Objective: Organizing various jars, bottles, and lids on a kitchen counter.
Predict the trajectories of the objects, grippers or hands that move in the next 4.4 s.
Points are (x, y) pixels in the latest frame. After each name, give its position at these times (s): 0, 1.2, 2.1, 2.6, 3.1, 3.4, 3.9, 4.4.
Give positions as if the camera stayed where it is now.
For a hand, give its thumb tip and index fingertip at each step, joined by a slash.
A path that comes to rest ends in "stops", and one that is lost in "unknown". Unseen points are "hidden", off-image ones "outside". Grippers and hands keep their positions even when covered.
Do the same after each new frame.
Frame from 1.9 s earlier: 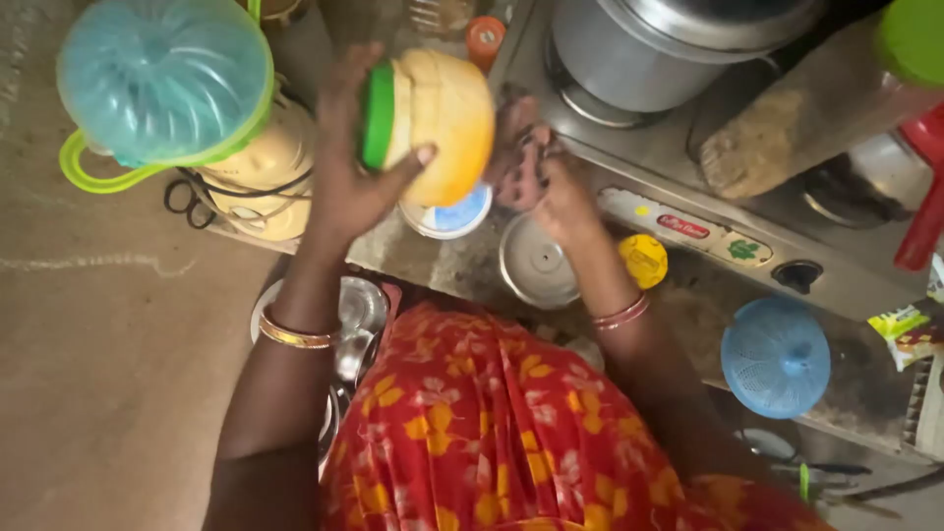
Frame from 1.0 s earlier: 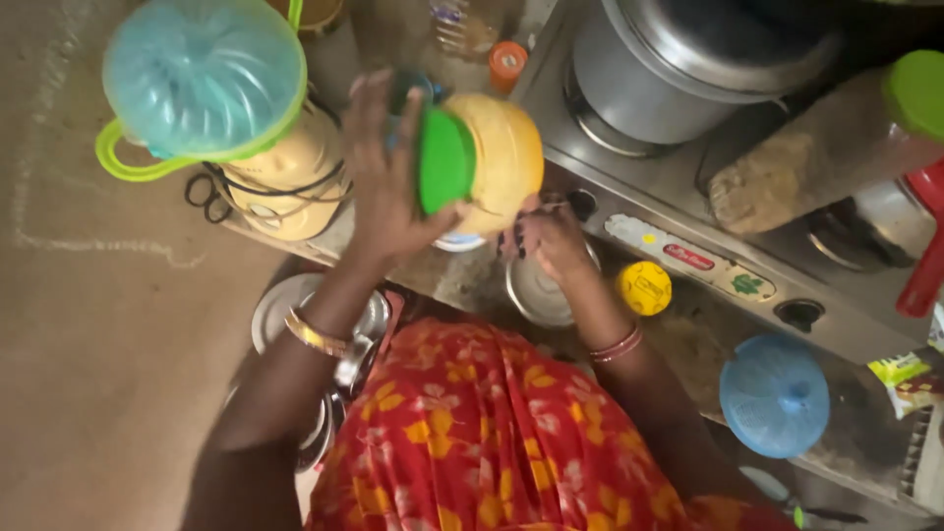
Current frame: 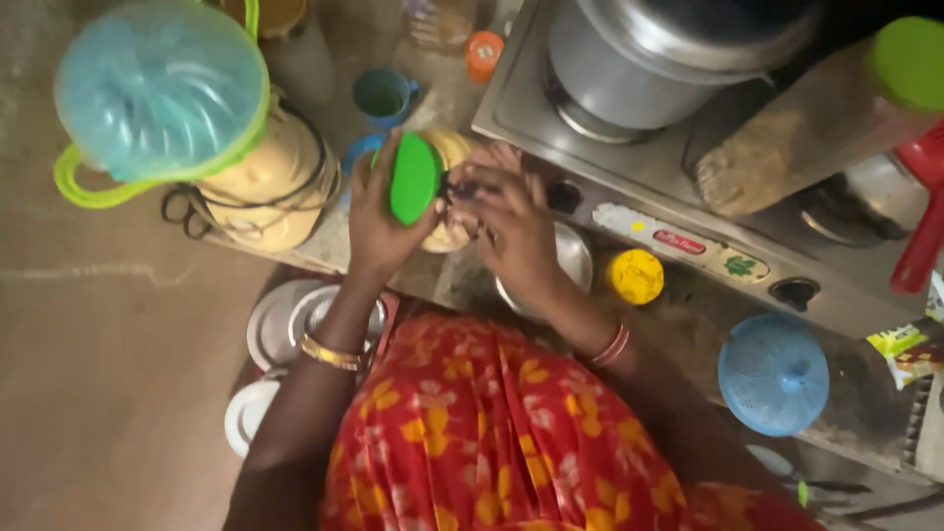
pink and black patterned cloth: (479, 180) (479, 144) (497, 164) (498, 162) (499, 168) (497, 159) (488, 180) (488, 161)
left hand: (444, 206)/(391, 132) (451, 238)/(416, 152) (466, 206)/(431, 155) (468, 222)/(436, 155) (468, 225)/(396, 134) (451, 248)/(434, 151) (444, 200)/(398, 130) (446, 201)/(409, 126)
right hand: (477, 224)/(455, 205) (470, 155)/(465, 140) (488, 195)/(479, 175) (494, 198)/(477, 179) (481, 205)/(477, 186) (484, 172)/(481, 160) (473, 212)/(467, 196) (474, 187)/(464, 158)

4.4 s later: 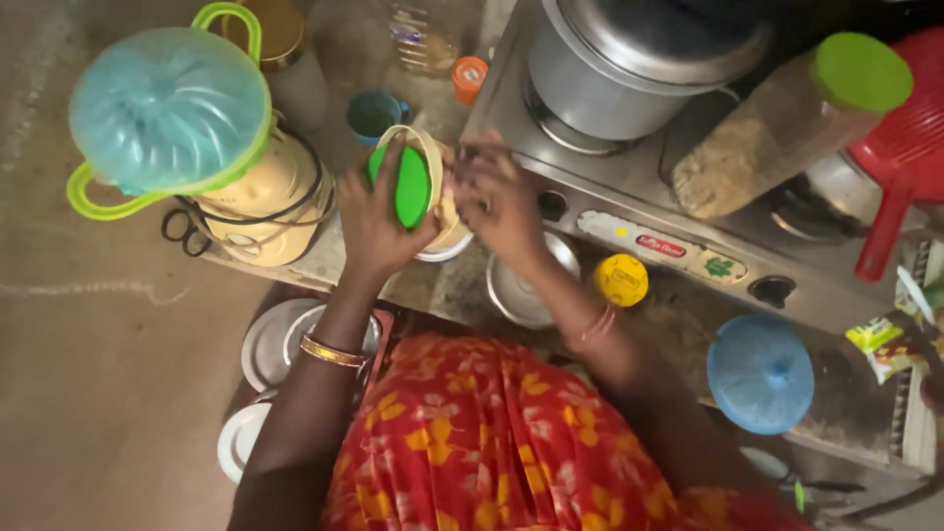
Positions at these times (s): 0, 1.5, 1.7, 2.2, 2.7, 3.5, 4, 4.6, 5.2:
yellow jar with green lid: (417, 186) (442, 206) (447, 207) (433, 201) (431, 202) (442, 203) (457, 217) (431, 189) (427, 195)
pink and black patterned cloth: (475, 170) (456, 140) (450, 144) (465, 140) (471, 148) (492, 164) (494, 157) (504, 138) (507, 172)
left hand: (436, 209)/(398, 138) (450, 243)/(428, 162) (455, 241)/(435, 159) (445, 232)/(412, 155) (442, 231)/(425, 159) (435, 231)/(404, 147) (440, 251)/(409, 157) (433, 218)/(378, 143) (433, 228)/(375, 142)
right hand: (463, 195)/(452, 168) (456, 143)/(447, 132) (451, 160)/(443, 152) (460, 167)/(447, 153) (462, 174)/(455, 162) (484, 160)/(479, 151) (487, 157)/(477, 149) (500, 174)/(489, 146) (498, 220)/(481, 199)

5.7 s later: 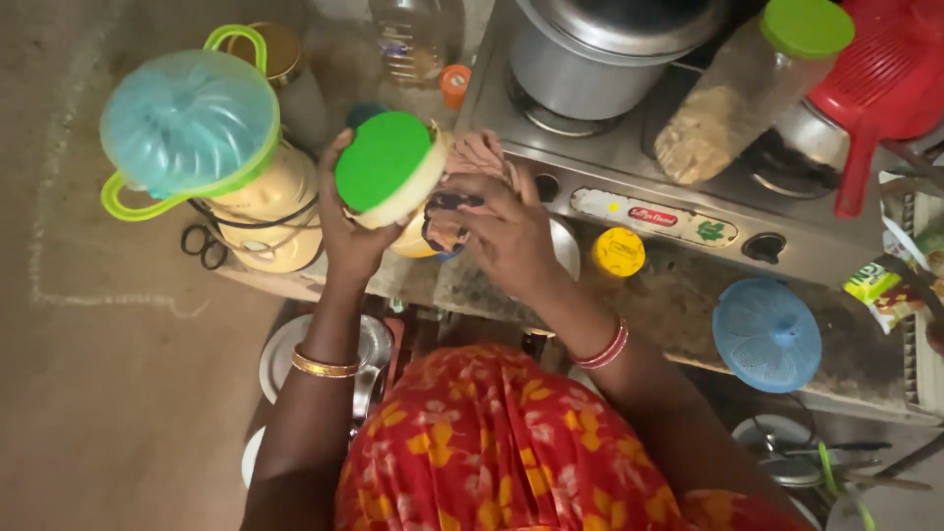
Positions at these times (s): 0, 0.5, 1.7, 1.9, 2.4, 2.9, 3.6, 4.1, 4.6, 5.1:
yellow jar with green lid: (395, 177) (437, 195) (421, 189) (395, 177) (366, 143) (400, 127) (378, 144) (394, 145) (423, 170) (419, 176)
pink and black patterned cloth: (465, 184) (501, 243) (481, 122) (469, 164) (448, 151) (462, 137) (461, 174) (471, 171) (491, 135) (487, 112)
left hand: (411, 213)/(349, 134) (406, 201)/(371, 143) (396, 196)/(369, 133) (354, 171)/(334, 119) (316, 147)/(334, 112) (363, 123)/(347, 92) (332, 145)/(314, 102) (349, 142)/(334, 100) (384, 158)/(373, 112) (350, 164)/(381, 145)
right hand: (466, 226)/(439, 213) (523, 158)/(471, 152) (475, 151)/(480, 84) (461, 185)/(461, 154) (455, 172)/(446, 153) (478, 142)/(464, 124) (444, 193)/(454, 158) (474, 184)/(473, 150) (499, 132)/(500, 135) (492, 126)/(487, 109)

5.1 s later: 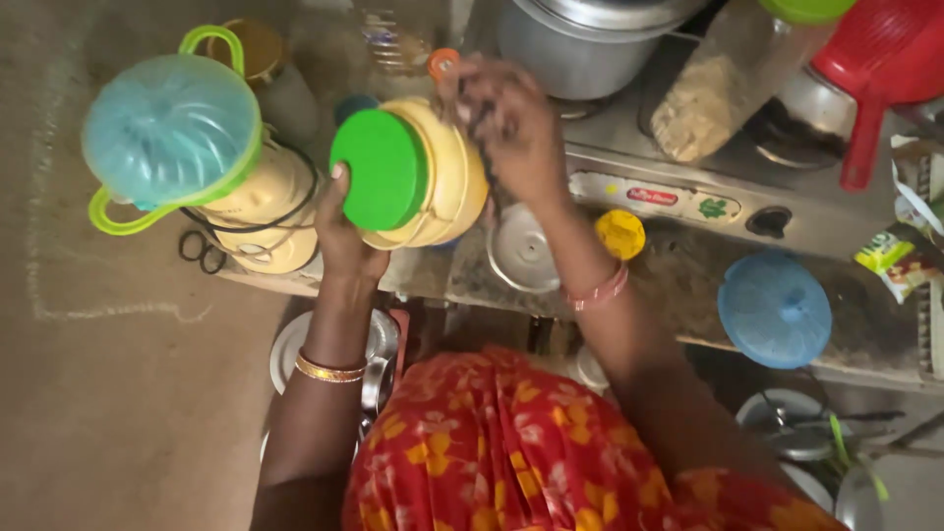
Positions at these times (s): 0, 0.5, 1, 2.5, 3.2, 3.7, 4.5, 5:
yellow jar with green lid: (409, 173) (401, 163) (399, 167) (421, 204) (423, 195) (394, 150) (413, 173) (428, 174)
pink and black patterned cloth: (472, 103) (470, 92) (510, 99) (414, 169) (432, 177) (506, 132) (440, 152) (413, 205)
left hand: (337, 164)/(368, 143) (319, 170)/(371, 135) (318, 170)/(352, 133) (447, 228)/(371, 146) (443, 231)/(379, 149) (338, 155)/(357, 121) (359, 176)/(423, 193) (448, 242)/(362, 145)
right hand: (479, 117)/(471, 100) (453, 131)/(444, 99) (512, 120)/(529, 70) (414, 195)/(407, 135) (467, 204)/(425, 187) (495, 138)/(509, 111) (441, 176)/(433, 142) (423, 214)/(400, 184)

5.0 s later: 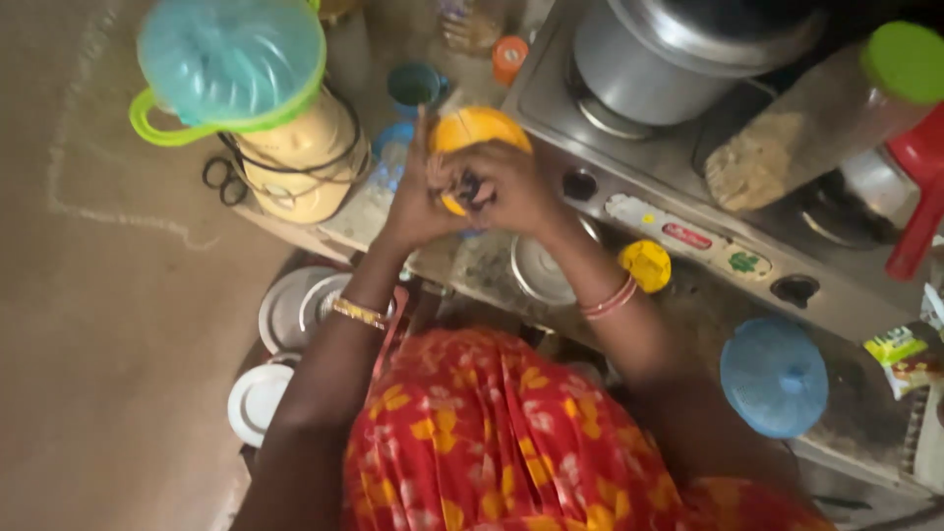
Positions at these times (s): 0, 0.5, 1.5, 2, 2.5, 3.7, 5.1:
yellow jar with green lid: (481, 153) (462, 169) (467, 162) (474, 159) (472, 159) (482, 167) (485, 174)
pink and black patterned cloth: (460, 180) (449, 174) (493, 176) (517, 188) (533, 145) (520, 133) (535, 185)
left hand: (485, 224)/(422, 111) (480, 225)/(439, 131) (481, 222)/(454, 144) (480, 217)/(455, 155) (479, 213)/(453, 153) (488, 217)/(476, 117) (511, 228)/(467, 129)
right hand: (466, 191)/(453, 156) (465, 194)/(432, 162) (505, 200)/(487, 172) (523, 206)/(506, 173) (526, 163)/(531, 138) (508, 138)/(514, 120) (519, 186)/(528, 162)

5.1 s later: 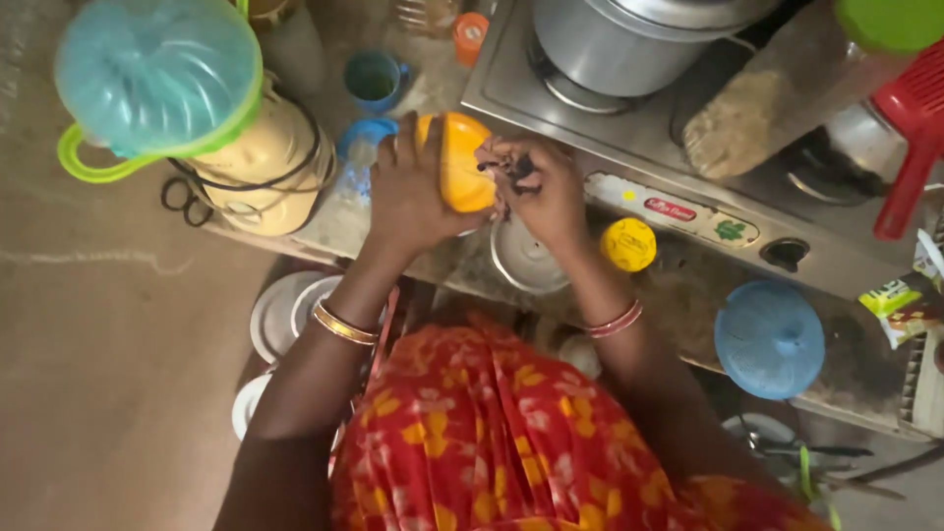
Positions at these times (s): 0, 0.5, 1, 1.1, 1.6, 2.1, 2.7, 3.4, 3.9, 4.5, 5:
yellow jar with green lid: (457, 162) (462, 172) (434, 152) (434, 147) (461, 170) (474, 169) (474, 190) (471, 170) (475, 157) (463, 170) (458, 137)
pink and black patterned cloth: (509, 171) (521, 184) (529, 178) (545, 160) (534, 154) (487, 190) (455, 154) (471, 188) (527, 143) (444, 136) (477, 150)
left hand: (489, 217)/(434, 115) (475, 227)/(447, 121) (422, 178)/(397, 103) (370, 142)/(418, 119) (395, 174)/(397, 149) (490, 208)/(447, 120) (494, 214)/(460, 132) (492, 204)/(449, 126) (482, 188)/(427, 110) (460, 146)/(438, 104) (451, 147)/(449, 110)
right hand: (493, 173)/(499, 148) (507, 187)/(499, 164) (520, 176)/(526, 154) (535, 147)/(533, 129) (519, 151)/(528, 129) (498, 207)/(475, 187) (474, 164)/(458, 139) (491, 203)/(468, 180) (525, 170)/(509, 133) (449, 204)/(475, 104) (463, 175)/(472, 99)

